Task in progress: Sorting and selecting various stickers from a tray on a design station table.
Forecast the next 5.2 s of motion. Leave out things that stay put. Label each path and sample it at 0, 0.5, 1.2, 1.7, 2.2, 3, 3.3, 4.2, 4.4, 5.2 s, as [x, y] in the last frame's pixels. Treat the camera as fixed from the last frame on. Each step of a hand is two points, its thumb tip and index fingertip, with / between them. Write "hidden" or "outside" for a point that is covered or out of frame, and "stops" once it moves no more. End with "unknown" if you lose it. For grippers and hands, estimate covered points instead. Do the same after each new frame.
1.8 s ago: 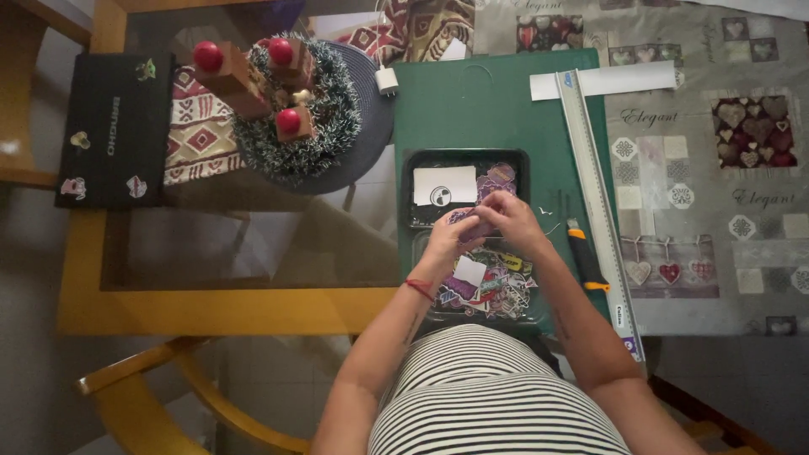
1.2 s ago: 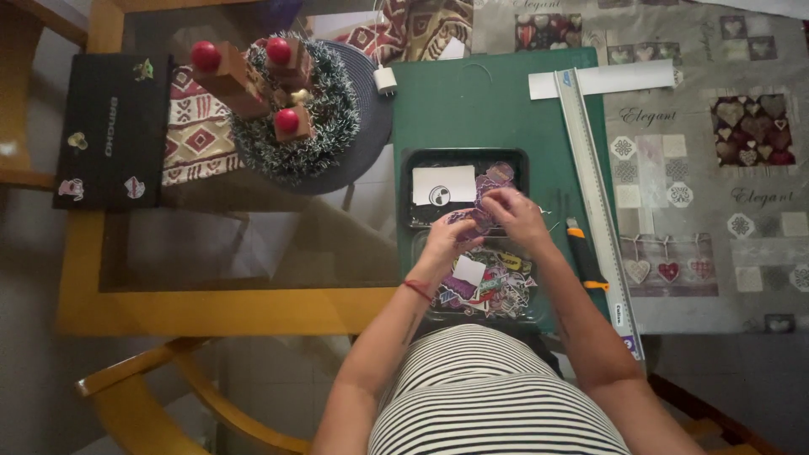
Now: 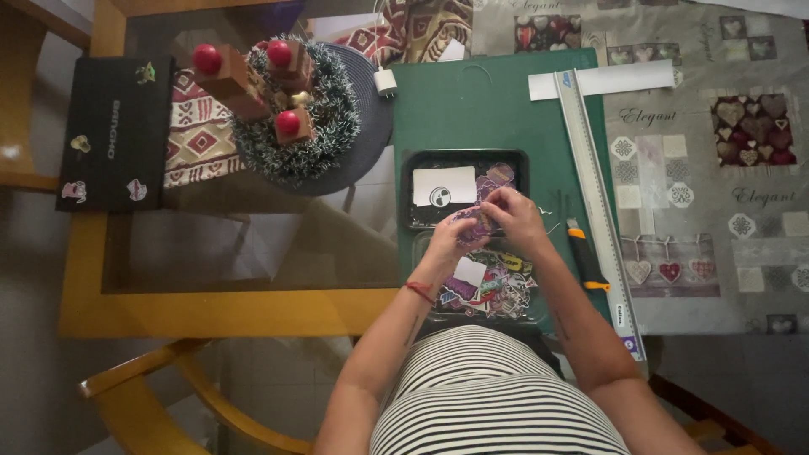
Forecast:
right hand: [478, 208]/[484, 204] [485, 202]/[487, 210] [494, 194]/[501, 184] [484, 202]/[485, 204] [482, 205]/[484, 206] [474, 210]/[476, 205] [477, 209]/[474, 211] [504, 196]/[511, 177] [477, 213]/[482, 209] [473, 213]/[476, 208]

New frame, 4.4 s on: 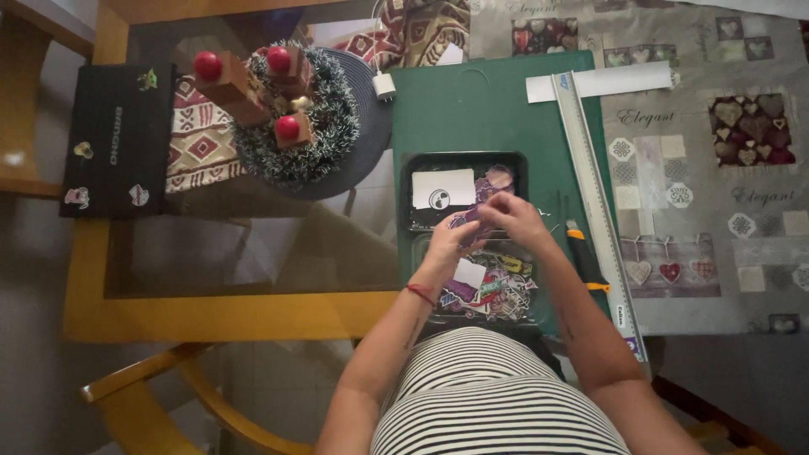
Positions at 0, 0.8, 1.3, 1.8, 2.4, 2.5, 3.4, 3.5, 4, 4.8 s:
left hand: [481, 225]/[476, 212] [478, 225]/[476, 212] [480, 217]/[474, 210] [475, 225]/[475, 210] [480, 217]/[476, 213] [478, 217]/[475, 212] [479, 224]/[475, 212] [479, 219]/[476, 210] [461, 226]/[465, 212] [463, 229]/[468, 216]
right hand: [475, 214]/[480, 210] [472, 214]/[474, 209] [476, 214]/[475, 218] [494, 197]/[502, 186] [478, 208]/[482, 215] [474, 215]/[476, 216] [466, 219]/[473, 218] [468, 213]/[475, 215] [501, 193]/[505, 180] [495, 192]/[500, 188]

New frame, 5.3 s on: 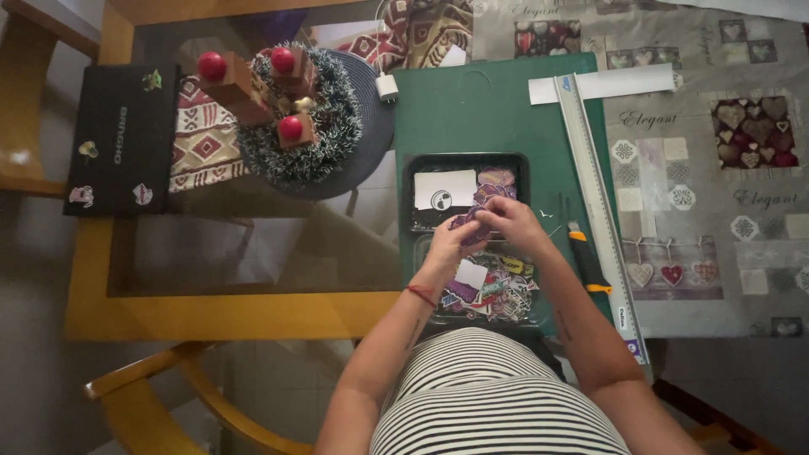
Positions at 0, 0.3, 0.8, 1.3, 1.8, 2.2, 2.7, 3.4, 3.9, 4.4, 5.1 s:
left hand: [482, 223]/[478, 216] [464, 226]/[470, 214] [484, 226]/[480, 217] [461, 227]/[467, 211] [480, 225]/[476, 213] [460, 224]/[466, 213] [480, 223]/[478, 212] [471, 214]/[473, 209] [466, 216]/[470, 209] [472, 216]/[472, 211] [470, 223]/[469, 212]
right hand: [473, 219]/[479, 219] [491, 196]/[488, 200] [473, 219]/[481, 216] [501, 193]/[504, 185] [473, 218]/[477, 216] [490, 198]/[489, 208] [477, 213]/[477, 211] [482, 204]/[487, 212] [498, 196]/[510, 187] [474, 219]/[478, 211] [490, 203]/[492, 197]

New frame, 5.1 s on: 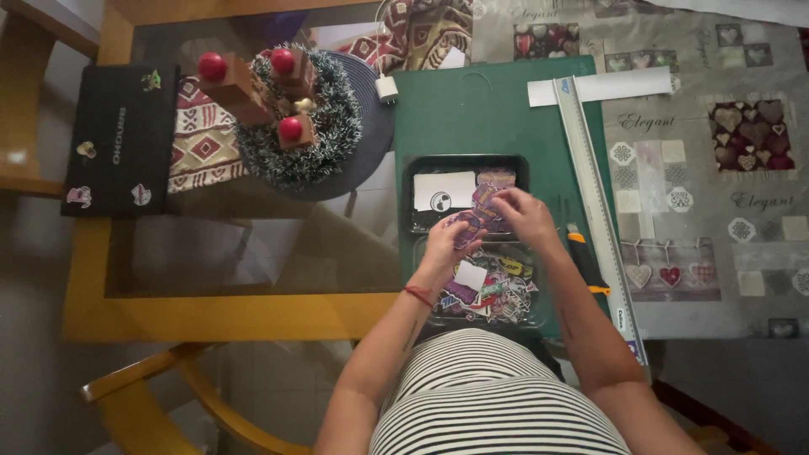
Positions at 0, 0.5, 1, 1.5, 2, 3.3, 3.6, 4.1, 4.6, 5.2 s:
right hand: [490, 204]/[491, 198] [486, 204]/[487, 211] [485, 208]/[487, 202] [488, 204]/[489, 207] [470, 230]/[472, 211] [476, 223]/[479, 221] [476, 230]/[483, 225] [495, 199]/[499, 206] [491, 202]/[495, 197] [482, 213]/[485, 216]

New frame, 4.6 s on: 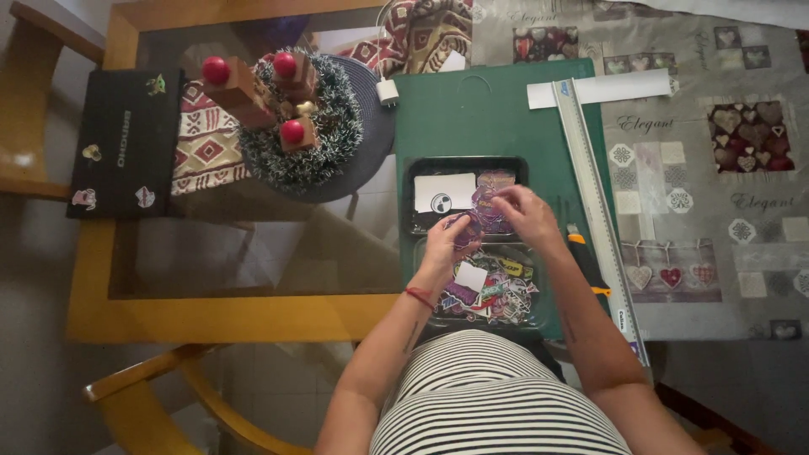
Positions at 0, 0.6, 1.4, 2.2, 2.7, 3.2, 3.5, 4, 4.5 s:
right hand: [491, 203]/[495, 198] [483, 214]/[485, 217] [474, 235]/[477, 220] [489, 206]/[497, 198] [478, 220]/[479, 219] [497, 200]/[503, 187] [473, 220]/[477, 215] [477, 225]/[478, 219] [482, 211]/[486, 202]

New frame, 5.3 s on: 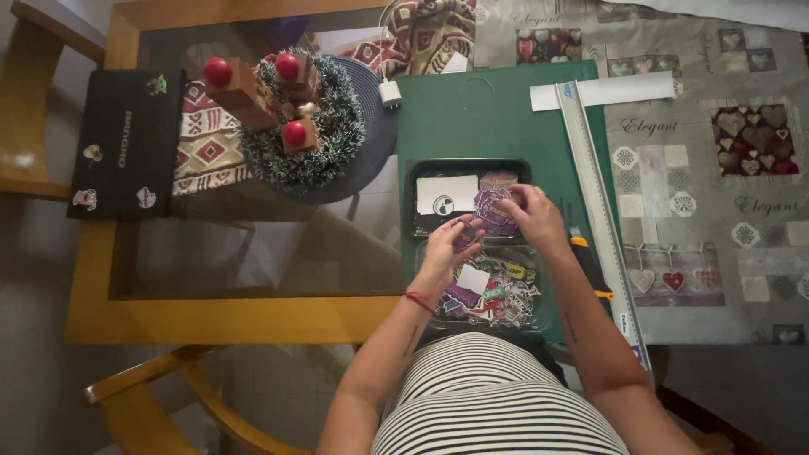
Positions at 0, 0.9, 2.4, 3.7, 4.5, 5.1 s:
square black-and-white sticker with white backing: [473, 279] [473, 279] [468, 273] [466, 267] [441, 202] [449, 195]
oblong dark purple sticker: [464, 296] [464, 296] [464, 296] hidden [477, 268] [474, 216]
left hand: [461, 223]/[470, 215] [436, 219]/[448, 217] [454, 296]/[454, 277] [462, 281]/[461, 257] [434, 209]/[429, 195] [450, 229]/[463, 218]
right hand: [499, 205]/[508, 191] [495, 218]/[500, 204] [474, 293]/[479, 264] [482, 280]/[477, 281] [479, 274]/[484, 263] [466, 229]/[476, 227]

